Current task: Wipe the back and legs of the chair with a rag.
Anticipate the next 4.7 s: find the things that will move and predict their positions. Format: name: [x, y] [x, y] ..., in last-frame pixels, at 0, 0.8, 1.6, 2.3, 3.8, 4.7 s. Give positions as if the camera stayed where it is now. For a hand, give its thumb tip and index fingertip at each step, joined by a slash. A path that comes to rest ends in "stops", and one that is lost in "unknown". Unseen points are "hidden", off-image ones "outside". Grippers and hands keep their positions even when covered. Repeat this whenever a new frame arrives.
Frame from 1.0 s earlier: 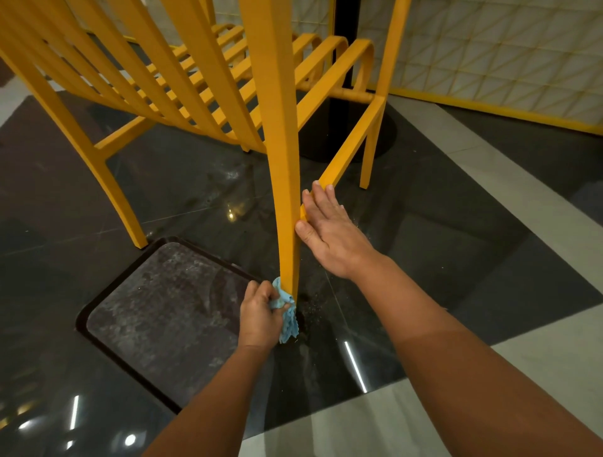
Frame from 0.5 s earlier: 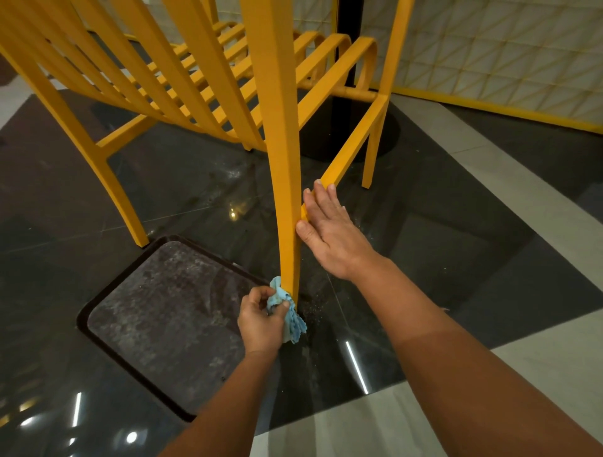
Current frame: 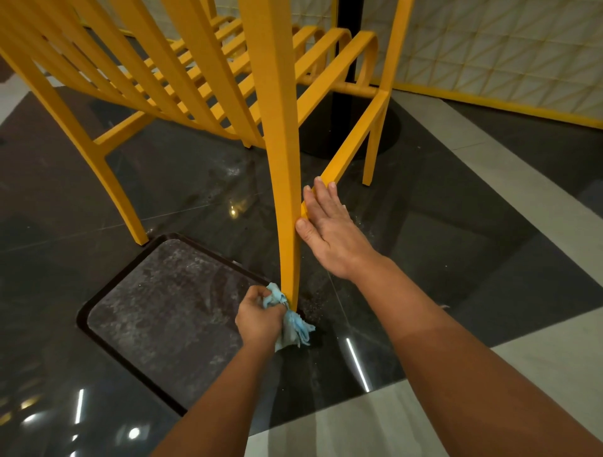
light blue rag: [290, 320] [295, 331] [295, 336] [298, 336] [170, 240] [114, 219]
left hand: [280, 306]/[272, 295] [281, 317]/[277, 308] [285, 319]/[278, 310] [285, 322]/[273, 311] [155, 206]/[171, 189] [45, 161]/[47, 138]
right hand: [296, 218]/[306, 185] [296, 218]/[307, 186] [297, 218]/[306, 186] [297, 219]/[307, 187] [124, 215]/[153, 174] [139, 185]/[121, 167]

